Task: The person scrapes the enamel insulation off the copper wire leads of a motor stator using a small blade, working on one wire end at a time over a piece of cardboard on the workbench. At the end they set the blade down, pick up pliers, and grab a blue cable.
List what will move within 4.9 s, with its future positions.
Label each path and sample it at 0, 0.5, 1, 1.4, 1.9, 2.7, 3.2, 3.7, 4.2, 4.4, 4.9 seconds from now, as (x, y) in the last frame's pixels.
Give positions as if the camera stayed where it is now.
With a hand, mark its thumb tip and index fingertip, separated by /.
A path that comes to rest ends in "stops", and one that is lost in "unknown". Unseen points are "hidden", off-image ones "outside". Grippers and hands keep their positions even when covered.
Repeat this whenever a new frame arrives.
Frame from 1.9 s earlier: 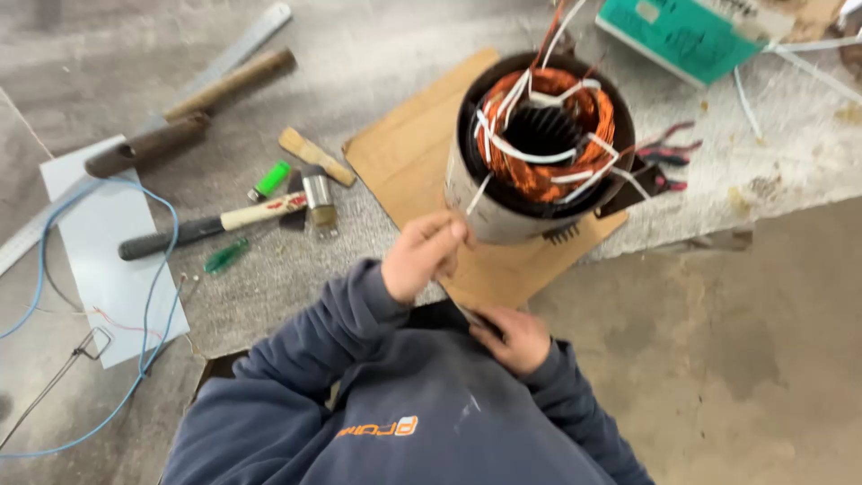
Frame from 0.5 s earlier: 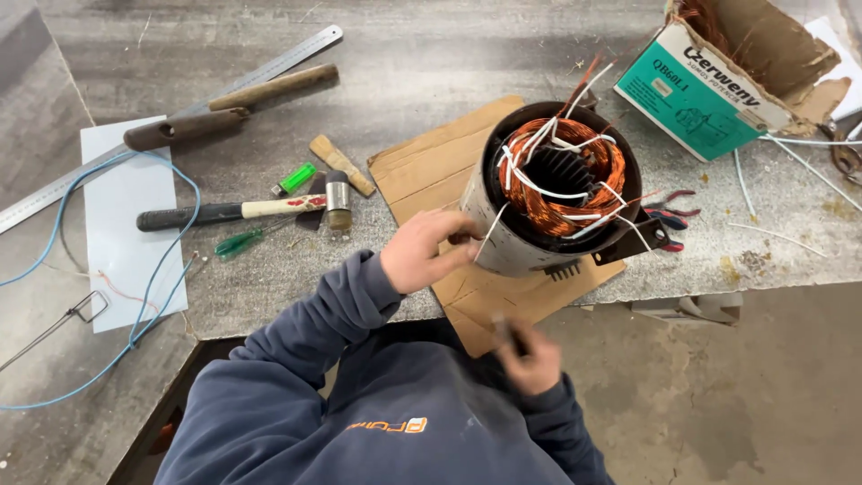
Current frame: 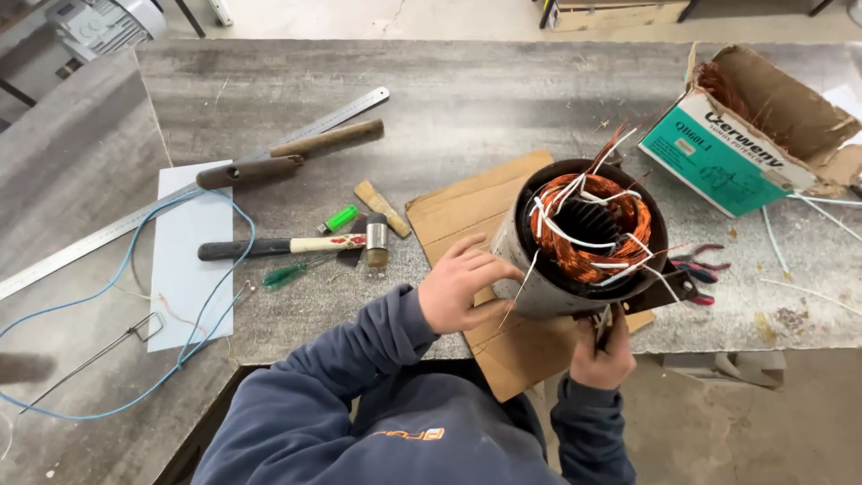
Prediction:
small metal scraping blade: (602, 327) (609, 328) (627, 360) (584, 376) (730, 324) (581, 302) (567, 304) (559, 311) (541, 327) (553, 317) (579, 311)
copper wire lead in white sleeve: (509, 310) (526, 298) (550, 304) (563, 323) (562, 328) (567, 319) stops
copper wire lead in white sleeve: (509, 310) (526, 298) (550, 304) (575, 321) (595, 296) stops
left hand: (510, 306)/(517, 278) (508, 305)/(526, 285) (504, 338)/(511, 331) (510, 352)/(524, 347) (516, 368)/(533, 368) (523, 374)/(531, 364) (518, 374)/(531, 365) (517, 374)/(530, 366) (516, 372)/(526, 362) (524, 371)/(527, 358) (531, 372)/(534, 362)
right hand: (584, 317)/(616, 302) (597, 320)/(622, 303) (607, 344)/(614, 350) (558, 368)/(561, 372) (699, 330)/(722, 321) (593, 328)/(595, 300) (607, 347)/(583, 297) (603, 359)/(567, 305) (592, 372)/(561, 319) (601, 353)/(576, 306) (619, 347)/(605, 306)

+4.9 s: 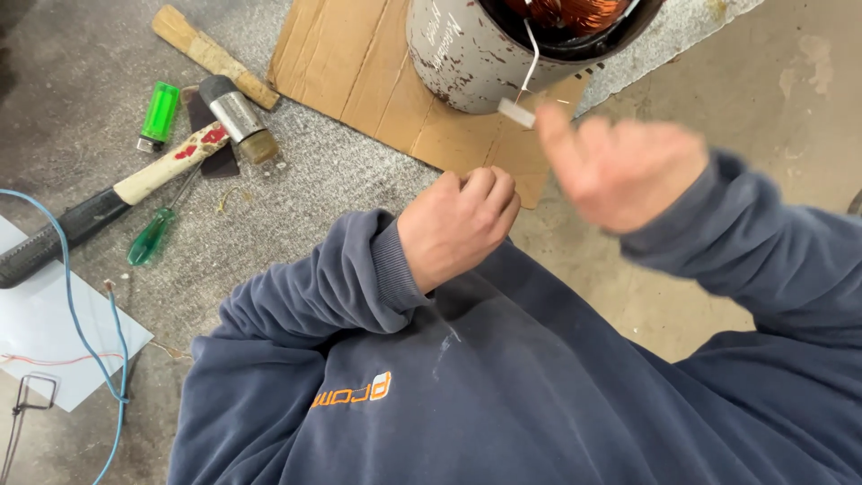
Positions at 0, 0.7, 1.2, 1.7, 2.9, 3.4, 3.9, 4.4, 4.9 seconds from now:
small metal scraping blade: (520, 115) (525, 91) (516, 100) (509, 109) (479, 141) (472, 160) (477, 150) (482, 141) (487, 131)
copper wire lead in white sleeve: (502, 127) (505, 121) (501, 130) (499, 140) (465, 144) (475, 138) (482, 136) (480, 133) (485, 128)
left hand: (488, 211)/(487, 199) (488, 213)/(486, 201) (486, 223)/(485, 214) (477, 232)/(476, 221) (418, 210)/(431, 217) (427, 209)/(440, 217) (472, 230)/(465, 228) (456, 220)/(450, 197) (455, 188)/(444, 196)
right hand: (584, 140)/(553, 91) (577, 124)/(562, 102) (571, 136)/(555, 120) (553, 132)/(552, 130) (522, 148)/(525, 133) (530, 158)/(527, 151) (530, 143)/(549, 159) (547, 147)/(538, 136) (550, 131)/(554, 139)

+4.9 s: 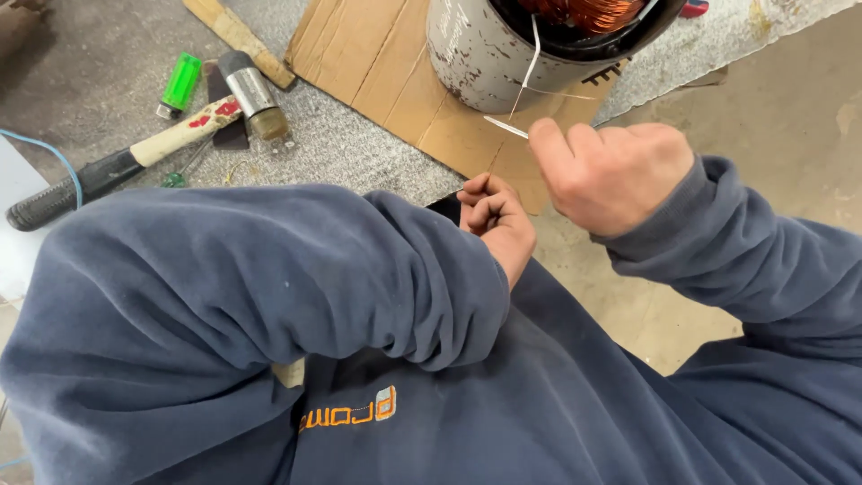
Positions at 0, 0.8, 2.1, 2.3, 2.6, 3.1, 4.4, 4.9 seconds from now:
small metal scraping blade: (509, 128) (506, 124) (497, 143) (502, 126) (506, 119) (489, 145) (493, 121) (492, 152)
copper wire lead in white sleeve: (506, 127) (504, 126) (498, 126) (498, 126) (504, 123) (505, 123) (486, 131) (495, 138)
left hand: (471, 185)/(459, 191) (466, 199)/(457, 193) (470, 213)/(453, 196) (475, 213)/(457, 192) (467, 187)/(457, 189) (468, 179)/(458, 186) (457, 210)/(442, 190) (474, 236)/(472, 221)
right hand: (573, 134)/(575, 142) (557, 137)/(556, 125) (542, 149)/(546, 143) (563, 123)/(567, 127) (576, 129)/(573, 133) (561, 139)/(564, 144) (544, 146)/(546, 133) (549, 169)/(542, 151)

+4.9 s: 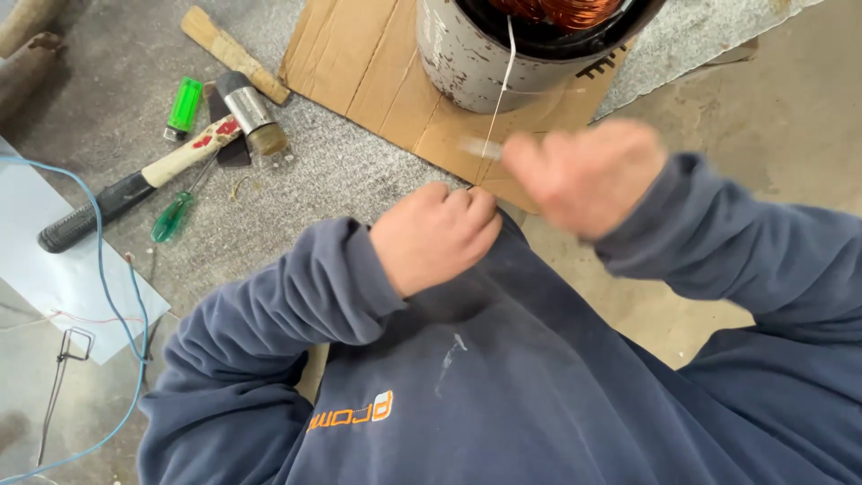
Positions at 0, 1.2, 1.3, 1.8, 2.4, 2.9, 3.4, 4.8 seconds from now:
small metal scraping blade: (485, 148) (485, 151) (507, 99) (505, 119) (504, 142) (453, 144) (469, 111) (461, 136)
copper wire lead in white sleeve: (490, 132) (474, 133) (475, 130) (473, 130) (452, 125) (437, 125) (446, 133) (442, 138)
left hand: (474, 234)/(471, 219) (454, 225)/(448, 230) (452, 222)/(446, 227) (450, 224)/(444, 228) (380, 209)/(396, 220) (381, 217)/(393, 227) (388, 229)/(400, 238) (390, 223)/(401, 232)
right hand: (545, 162)/(537, 144) (511, 152)/(512, 149) (502, 152)/(508, 140) (521, 150)/(514, 149) (498, 168)/(506, 144) (448, 140)/(458, 120) (461, 113)/(463, 100) (461, 132)/(465, 116)

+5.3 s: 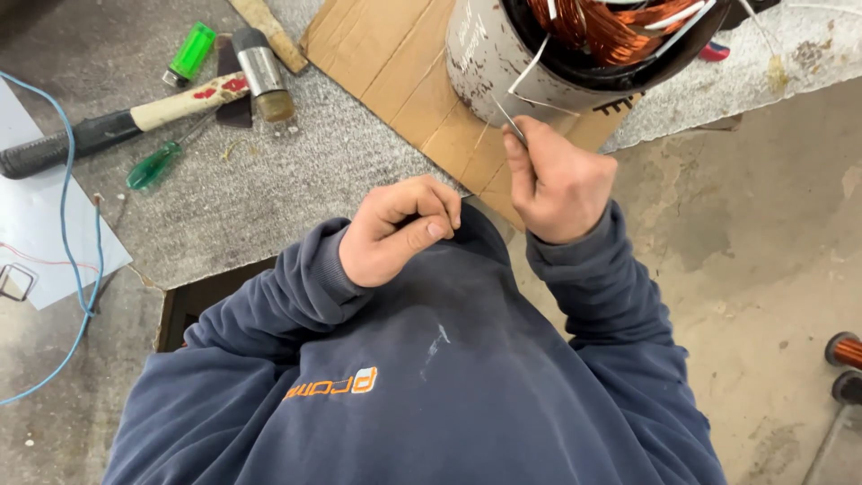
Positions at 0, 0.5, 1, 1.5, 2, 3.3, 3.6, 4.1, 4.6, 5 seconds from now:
small metal scraping blade: (513, 125) (490, 140) (514, 152) (477, 151) (479, 133) (592, 113) (541, 76) (527, 114) (540, 131) (529, 95)
copper wire lead in white sleeve: (482, 136) (482, 136) (480, 147) (489, 136) (494, 128) (503, 129) (511, 121) (493, 129) (494, 108) (498, 113)
left hand: (441, 225)/(437, 232) (446, 219)/(439, 224) (451, 227)/(449, 223) (451, 221)/(448, 219) (422, 194)/(427, 208) (463, 223)/(454, 213) (466, 217)/(456, 206) (464, 238)/(455, 227) (459, 131)/(455, 105) (478, 153)/(489, 154)
right hand: (516, 123)/(522, 109) (503, 143)/(505, 128) (508, 163)/(521, 132) (493, 159)/(495, 145) (514, 148)/(502, 121) (592, 123)/(618, 114) (557, 101)/(586, 89) (531, 119)/(557, 121) (548, 138)/(569, 132) (533, 111)/(548, 103)

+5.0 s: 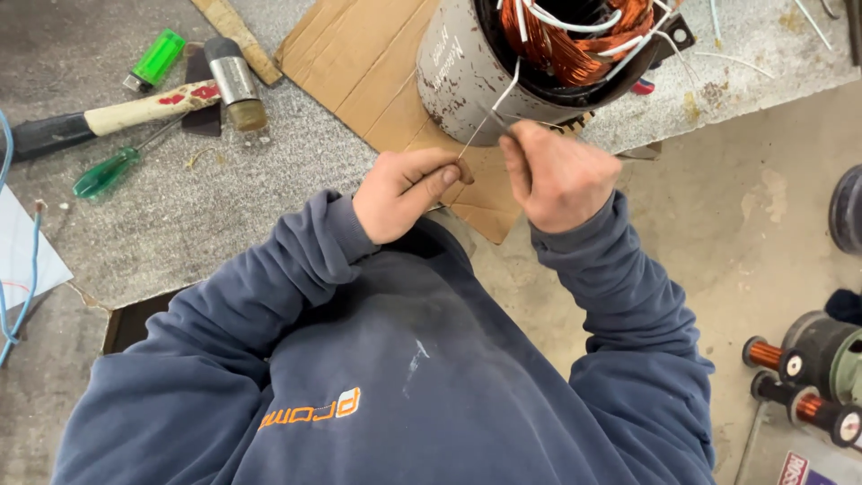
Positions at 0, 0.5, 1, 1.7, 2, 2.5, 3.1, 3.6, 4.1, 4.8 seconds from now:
small metal scraping blade: (501, 123) (504, 129) (490, 152) (489, 140) (505, 123) (487, 130) (464, 164) (505, 148) (523, 194) (452, 205)
copper wire lead in white sleeve: (473, 137) (462, 138) (456, 143) (479, 147) (478, 149) (467, 153) (455, 160) (449, 151) (446, 149) (466, 160)
copper wire lead in white sleeve: (531, 119) (531, 119) (531, 119) (531, 119) (531, 119) (531, 119) (531, 119) (531, 119) (531, 119) (484, 162)
left hand: (454, 173)/(463, 175) (435, 188)/(450, 197) (420, 189)/(429, 180) (444, 221)/(450, 209) (446, 217)/(448, 214) (415, 204)/(438, 210) (394, 205)/(422, 210) (384, 202)/(412, 207) (390, 205)/(413, 210) (378, 237)/(387, 223)
right hand: (504, 137)/(518, 130) (500, 133)/(510, 134) (499, 167)/(507, 157) (501, 155)/(513, 144) (517, 135)/(527, 134) (495, 140)/(499, 130) (462, 165)/(454, 149) (491, 142)/(507, 135) (514, 182)/(525, 179) (462, 228)/(453, 197)

